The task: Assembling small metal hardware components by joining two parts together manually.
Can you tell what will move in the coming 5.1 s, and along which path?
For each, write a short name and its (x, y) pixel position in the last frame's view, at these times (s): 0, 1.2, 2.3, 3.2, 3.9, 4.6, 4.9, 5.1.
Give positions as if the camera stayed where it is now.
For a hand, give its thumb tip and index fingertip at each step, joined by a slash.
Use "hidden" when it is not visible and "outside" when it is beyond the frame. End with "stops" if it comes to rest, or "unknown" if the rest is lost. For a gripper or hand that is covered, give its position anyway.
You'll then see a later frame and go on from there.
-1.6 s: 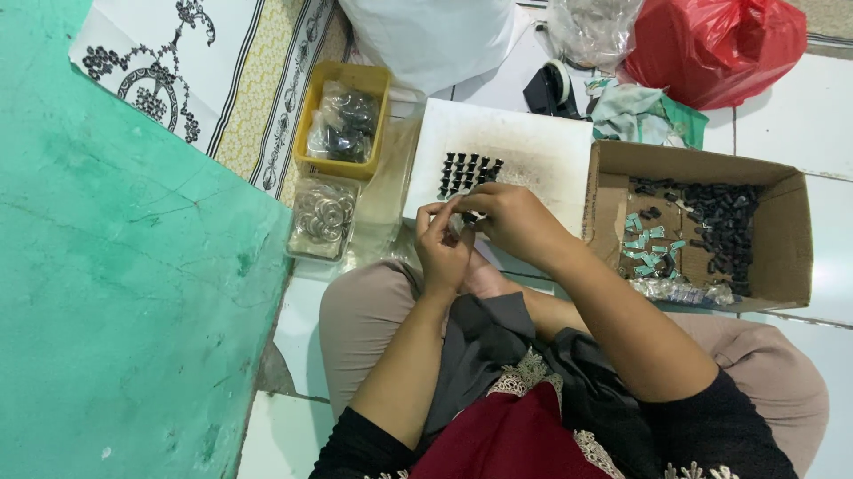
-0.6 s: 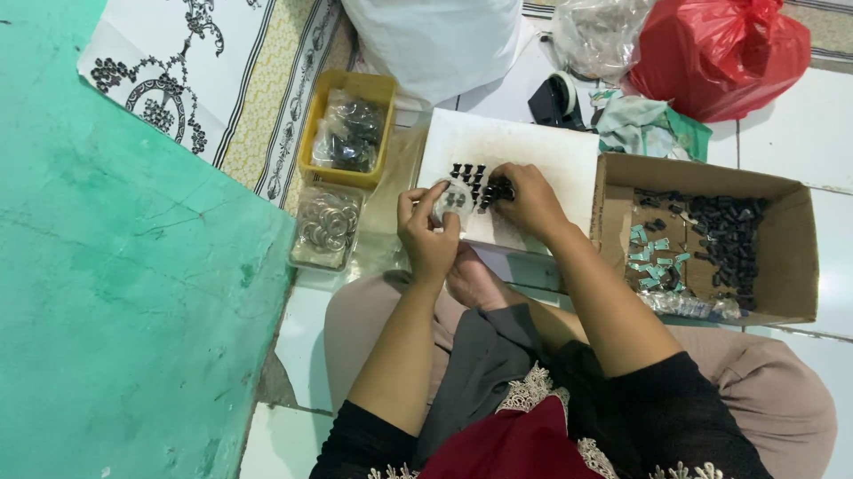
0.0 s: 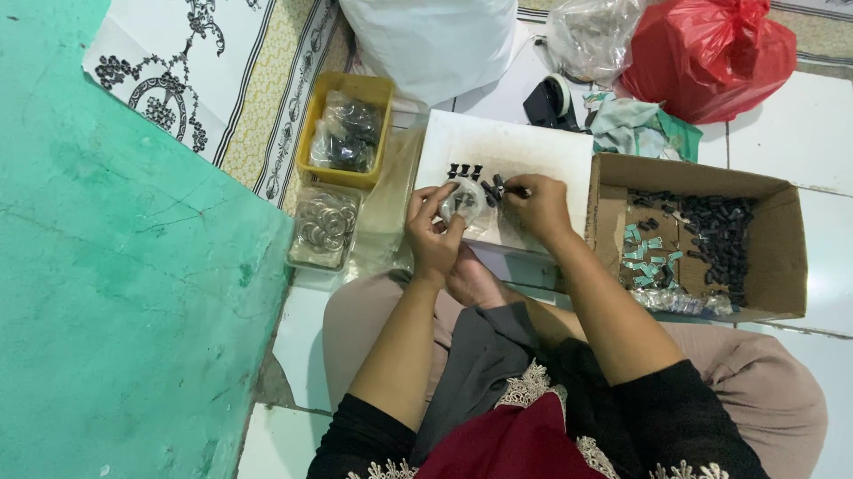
small clear plastic bag: (462, 202) (441, 196) (468, 193) (458, 200) (427, 194) (452, 189) (463, 189) (463, 188)
bunch of small black clips: (480, 182) (473, 187) (493, 177) (476, 185) (465, 187) (485, 183) (493, 181) (497, 178)
left hand: (455, 217)/(450, 184) (439, 207)/(426, 179) (473, 210)/(454, 176) (477, 213)/(451, 177) (429, 205)/(410, 183) (452, 202)/(430, 175) (468, 205)/(441, 172) (470, 204)/(441, 170)
right hand: (509, 195)/(508, 183) (479, 215)/(478, 156) (504, 194)/(499, 179) (467, 197)/(454, 179) (472, 178)/(460, 155) (481, 197)/(471, 186) (489, 191)/(482, 174) (491, 186)/(488, 167)

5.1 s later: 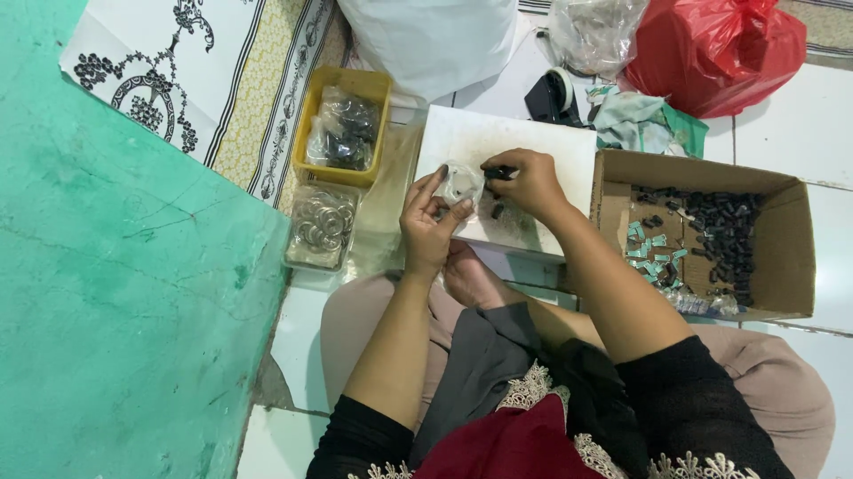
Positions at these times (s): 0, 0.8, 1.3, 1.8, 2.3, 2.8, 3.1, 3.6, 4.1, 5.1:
small clear plastic bag: (461, 185) (453, 197) (453, 188) (423, 179) (436, 181) (452, 186) (455, 187) (462, 189) (477, 195) (473, 193)
bunch of small black clips: (496, 174) (457, 191) hidden hidden hidden hidden hidden hidden hidden hidden
left hand: (468, 202)/(438, 166) (467, 203)/(438, 167) (455, 192)/(432, 163) (416, 185)/(402, 168) (432, 189)/(418, 167) (456, 199)/(439, 170) (456, 198)/(437, 168) (459, 199)/(441, 168) (479, 209)/(462, 174) (476, 206)/(458, 171)
right hand: (490, 182)/(486, 163) (469, 192)/(452, 183) (470, 165)/(461, 153) (457, 185)/(445, 175) (468, 206)/(462, 203) (470, 174)/(461, 157) (496, 156)/(483, 144) (502, 212)/(494, 198) (520, 189)/(520, 177) (525, 205)/(520, 197)

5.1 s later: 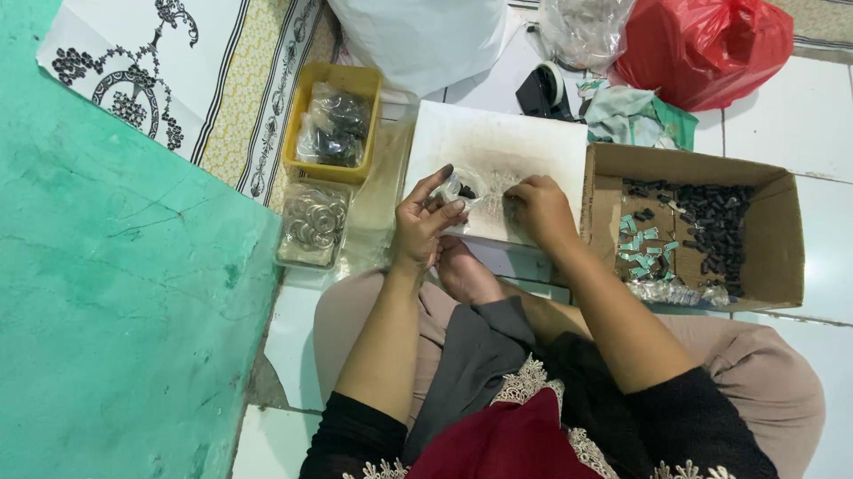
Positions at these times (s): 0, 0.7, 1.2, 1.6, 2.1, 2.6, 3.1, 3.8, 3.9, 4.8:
small clear plastic bag: (462, 190) (465, 205) (538, 209) (561, 219) (573, 215) (530, 182) (519, 173) (514, 183) (515, 184) (509, 195)
left hand: (465, 203)/(447, 168) (472, 202)/(459, 180) (507, 175)/(506, 167) (541, 175)/(545, 161) (572, 169)/(577, 146) (532, 180)/(512, 144) (514, 136)/(511, 128) (491, 136)/(495, 118) (505, 141)/(498, 121) (490, 160)/(502, 157)
right hand: (516, 202)/(510, 193) (485, 196)/(491, 173) (573, 168)/(570, 150) (624, 186)/(611, 192) (615, 198)/(623, 180) (568, 127)/(581, 86) (540, 128)/(547, 118) (528, 155)/(530, 144) (522, 159)/(533, 148) (499, 204)/(514, 165)

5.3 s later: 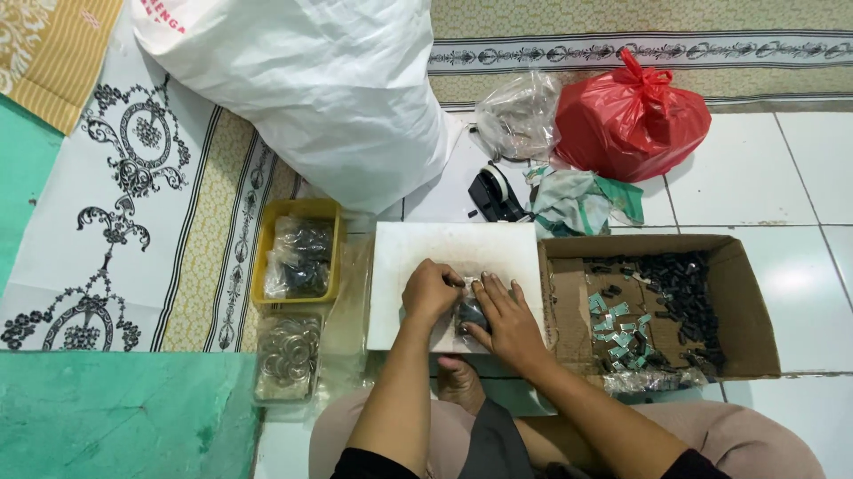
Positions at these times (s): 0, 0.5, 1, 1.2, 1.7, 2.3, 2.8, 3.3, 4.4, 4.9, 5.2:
small clear plastic bag: (471, 310) (478, 309) (477, 307) (476, 307) (476, 309) (476, 308) (476, 310) (474, 313) (471, 308) (466, 293) (444, 307)
strip of clear tape: hidden hidden hidden hidden hidden (523, 219) (522, 244) (472, 288) (474, 285) hidden hidden
left hand: (463, 291)/(459, 282) (462, 291)/(456, 285) (463, 291)/(456, 283) (463, 291)/(454, 281) (461, 292)/(455, 284) (459, 294)/(456, 284) (462, 291)/(456, 283) (466, 292)/(455, 283) (463, 296)/(454, 256) (453, 281)/(453, 265) (427, 280)/(413, 273)
right hand: (462, 325)/(472, 286) (487, 290)/(485, 283) (515, 208)/(523, 201) (513, 209)/(522, 203) (530, 202)/(540, 202) (532, 217)/(541, 221) (526, 223)/(522, 223) (469, 294)/(473, 292) (478, 301)/(507, 278) (472, 301)/(486, 274) (441, 332)/(444, 312)

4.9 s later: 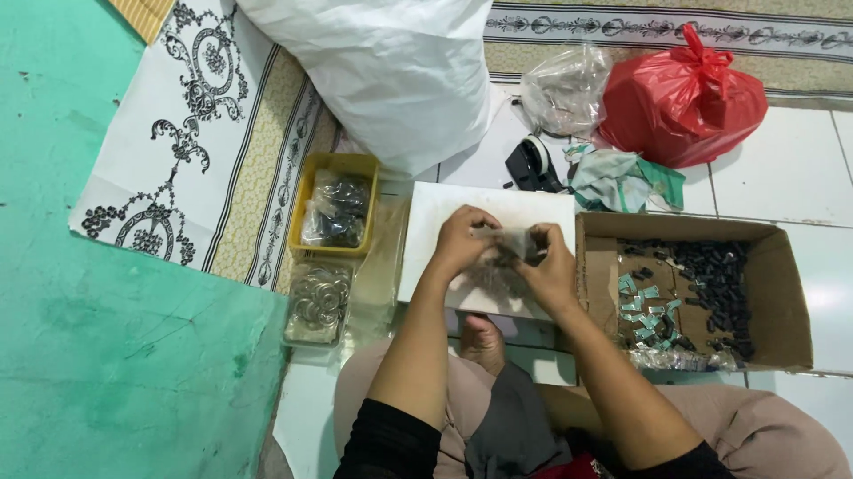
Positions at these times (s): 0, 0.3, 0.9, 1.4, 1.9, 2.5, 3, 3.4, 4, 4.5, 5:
small clear plastic bag: (508, 253) (484, 266) (472, 247) (341, 209) (347, 186) (341, 211) stops
small black hardware piece: hidden hidden hidden hidden hidden hidden hidden hidden (705, 269) (680, 281) (633, 321)
small metal clip piece: hidden hidden hidden hidden hidden hidden hidden hidden (675, 284) (655, 288) (580, 302)
left hand: (497, 239)/(498, 224) (470, 237)/(455, 230) (463, 238)/(446, 220) (311, 214)/(278, 218) (325, 202)/(318, 208) (477, 210)/(461, 186) (628, 296)/(639, 284) (689, 301)/(694, 294) (682, 292)/(678, 283) (670, 306)/(645, 276) (580, 306)/(571, 293)
right hand: (514, 261)/(531, 234) (480, 288)/(484, 269) (472, 249)/(491, 234) (353, 204)/(370, 188) (354, 237)/(339, 218) (652, 273)/(647, 258) (725, 283)/(727, 273) (720, 285)/(713, 280) (712, 271)/(716, 270) (684, 284)/(683, 281) (640, 321)/(629, 321)

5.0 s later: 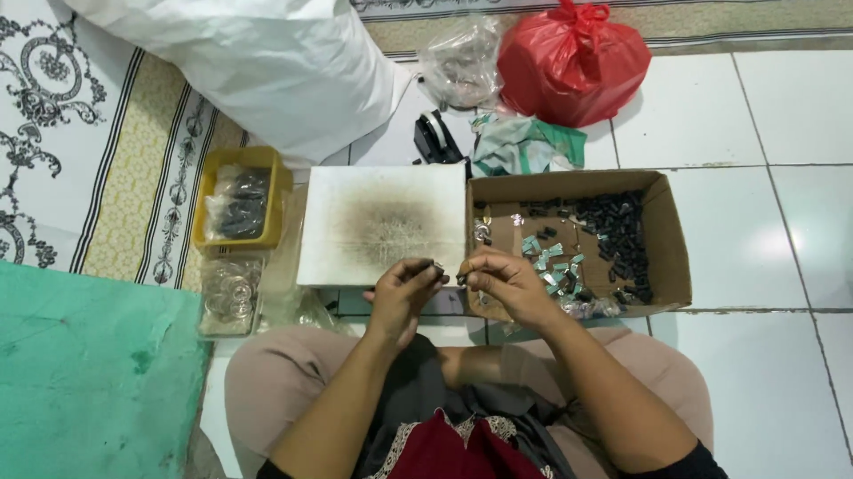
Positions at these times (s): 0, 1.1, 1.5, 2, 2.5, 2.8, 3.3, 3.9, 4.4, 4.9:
small black hardware piece: (461, 278) (433, 259) (429, 264) (432, 272) (440, 266) (439, 268) (411, 257) (343, 229) (357, 230) (360, 228)
small metal clip piece: (437, 267) (428, 262) (425, 267) (427, 274) (434, 269) (433, 271) (406, 260) (340, 232) (337, 228) (346, 228)
left hand: (434, 271)/(430, 260) (434, 268)/(413, 247) (431, 270)/(416, 253) (433, 276)/(419, 261) (437, 272)/(429, 263) (436, 273)/(430, 268) (409, 264)/(400, 257) (341, 236)/(335, 226) (342, 237)/(332, 216) (348, 237)/(340, 216)
right hand: (465, 277)/(460, 278) (440, 256)/(439, 254) (435, 260)/(436, 259) (438, 272)/(438, 268) (444, 272)/(447, 260) (443, 273)/(446, 267) (415, 258)/(419, 252) (348, 237)/(345, 222) (358, 238)/(354, 225) (358, 240)/(359, 223)

